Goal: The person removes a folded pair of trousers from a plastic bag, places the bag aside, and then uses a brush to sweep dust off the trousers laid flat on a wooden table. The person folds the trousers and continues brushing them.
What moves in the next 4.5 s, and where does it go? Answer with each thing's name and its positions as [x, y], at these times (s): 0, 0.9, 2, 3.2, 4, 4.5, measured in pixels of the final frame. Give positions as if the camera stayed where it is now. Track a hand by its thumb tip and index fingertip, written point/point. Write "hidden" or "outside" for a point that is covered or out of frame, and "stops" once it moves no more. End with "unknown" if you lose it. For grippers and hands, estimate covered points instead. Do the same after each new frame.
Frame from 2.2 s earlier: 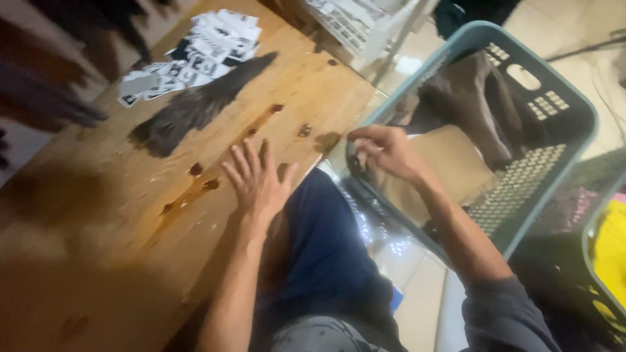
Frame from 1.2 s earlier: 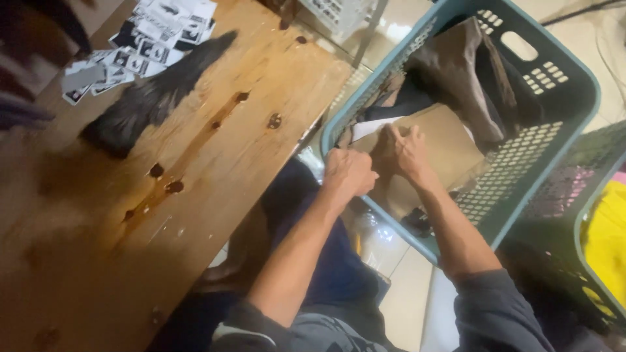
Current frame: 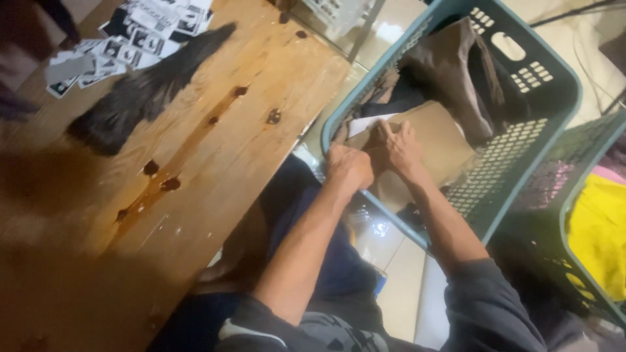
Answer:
khaki trousers: [423, 149] [430, 151] [431, 110] [178, 233] [147, 246] [139, 243]
left hand: [366, 170]/[362, 170] [385, 146]/[370, 125] [376, 104]/[360, 86] [138, 250]/[112, 239] [130, 268]/[73, 264] [125, 262]/[78, 254]
right hand: [388, 148]/[381, 121] [397, 129]/[406, 116] [468, 117]/[464, 103] [254, 180]/[248, 152] [208, 180]/[218, 155] [195, 211]/[209, 181]

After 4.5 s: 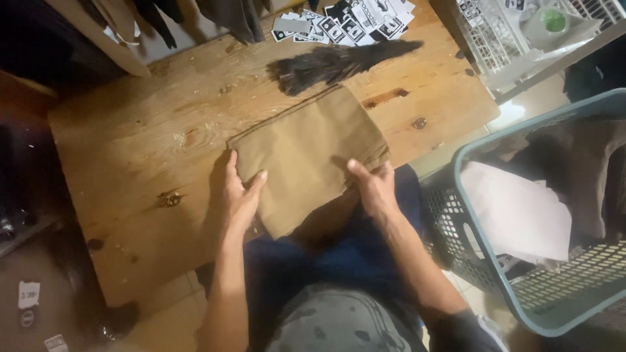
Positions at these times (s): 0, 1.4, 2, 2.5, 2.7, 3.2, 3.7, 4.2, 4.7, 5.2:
khaki trousers: [307, 158] [340, 136] [269, 159] [253, 165] [253, 165] [254, 171] [258, 167] [261, 183] [255, 171] [254, 167]
left hand: [263, 174]/[231, 152] [185, 192]/[170, 184] [185, 193]/[173, 186] [217, 203]/[183, 199] [216, 202]/[186, 200] [191, 222]/[195, 193] [191, 234]/[184, 193] [187, 226]/[190, 212] [199, 179]/[183, 183] [197, 183]/[171, 178]
right hand: [339, 161]/[353, 145] [365, 142]/[374, 124] [317, 138]/[319, 125] [323, 175]/[329, 155] [314, 192]/[324, 152] [326, 160]/[320, 170] [326, 146]/[308, 146] [330, 158]/[322, 148] [311, 122]/[313, 115] [362, 81]/[354, 63]

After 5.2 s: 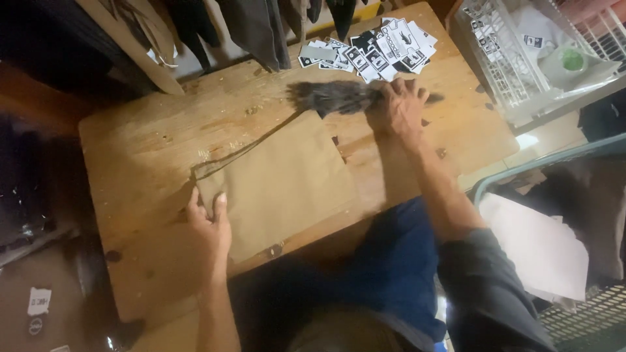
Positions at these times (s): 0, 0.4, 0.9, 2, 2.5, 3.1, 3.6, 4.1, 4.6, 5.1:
khaki trousers: [276, 184] [281, 183] [269, 189] [277, 183] [303, 175] [304, 177] [309, 177] [309, 176] stops
dark feather duster: [357, 97] [294, 88] [250, 96] stops
left hand: [221, 196]/[195, 189] [222, 193]/[196, 188] [220, 196]/[198, 187] [209, 211]/[213, 192] [223, 207]/[214, 191] [200, 214]/[196, 201] [196, 217]/[192, 204] stops
right hand: [386, 107]/[379, 90] [307, 100]/[312, 91] [263, 97]/[257, 77] [222, 184]/[229, 194] [402, 108]/[400, 107] [314, 191]/[336, 151] [366, 168]/[374, 155] [354, 180]/[357, 177] [349, 182]/[353, 179] [341, 183]/[348, 176]

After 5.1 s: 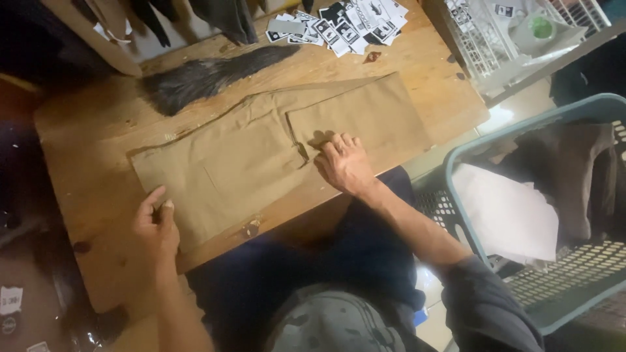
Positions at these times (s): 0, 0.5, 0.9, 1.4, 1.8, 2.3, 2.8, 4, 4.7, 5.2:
khaki trousers: [279, 152] [291, 148] [280, 151] [280, 154] [308, 144] [317, 142] [334, 131] [322, 130] [317, 127] [313, 134]
dark feather duster: [212, 76] [212, 76] [212, 76] [212, 76] [212, 76] [212, 76] [212, 76] [207, 76] [219, 187] [230, 214]
left hand: [167, 205]/[161, 191] [160, 210]/[154, 194] [159, 208]/[152, 193] [160, 212]/[155, 196] [159, 209]/[157, 195] [162, 208]/[153, 194] [193, 196]/[176, 180] [179, 197]/[172, 188] stops
right hand: [315, 159]/[322, 152] [440, 72]/[447, 68] [313, 174]/[310, 155] [315, 165]/[314, 152] [476, 72]/[483, 55] [341, 123]/[354, 94] [287, 131]/[290, 103] [262, 100]/[251, 84] [262, 170]/[261, 174] [276, 195]/[280, 192]

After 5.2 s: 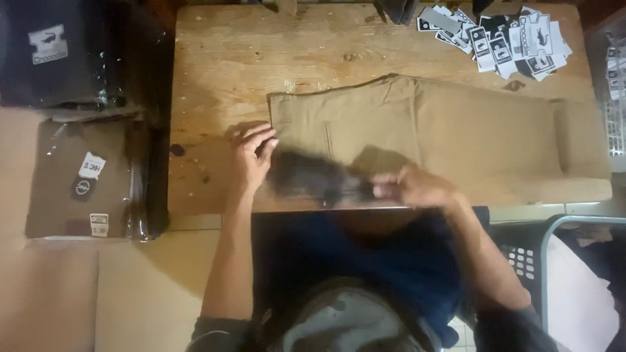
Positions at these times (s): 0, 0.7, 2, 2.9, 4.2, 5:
khaki trousers: [430, 139] [431, 142] [437, 140] [419, 146] [417, 150] [387, 144]
dark feather duster: [323, 181] [350, 120] [387, 174] [376, 161] [425, 104] [333, 138]
left hand: [275, 142]/[275, 134] [281, 146]/[273, 133] [281, 151]/[280, 128] [327, 166]/[312, 133] [367, 156]/[351, 119] [321, 161]/[306, 133]
right hand: [374, 182]/[371, 180] [355, 193]/[337, 172] [409, 232]/[411, 203] [407, 212]/[403, 189] [433, 160]/[433, 132] [354, 187]/[357, 165]

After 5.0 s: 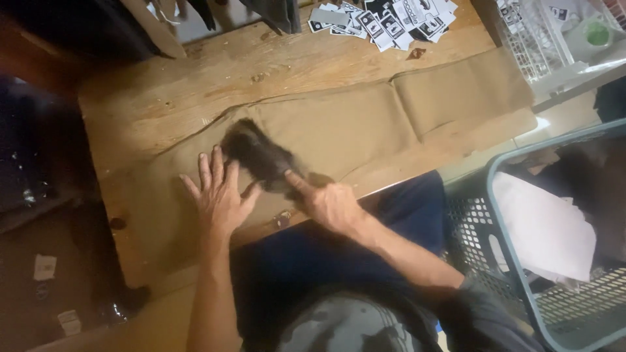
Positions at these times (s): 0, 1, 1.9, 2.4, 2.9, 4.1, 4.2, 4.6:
khaki trousers: [318, 147] [303, 156] [306, 154] [269, 167] [276, 164] [263, 173] [262, 174] [253, 177]
dark feather duster: [264, 158] [325, 126] [398, 131] [353, 143] [349, 126] [335, 133] [391, 104] [313, 181]
left hand: [260, 185]/[238, 162] [265, 183]/[236, 151] [319, 166]/[296, 134] [264, 195]/[239, 161] [292, 177]/[265, 144] [310, 176]/[285, 139] [305, 180]/[280, 143] [277, 179]/[263, 149]
right hand: [301, 198]/[297, 176] [352, 190]/[344, 167] [409, 186]/[405, 161] [383, 197]/[384, 182] [359, 185]/[343, 164] [380, 178]/[382, 185] [415, 168]/[413, 164] [368, 219]/[351, 202]

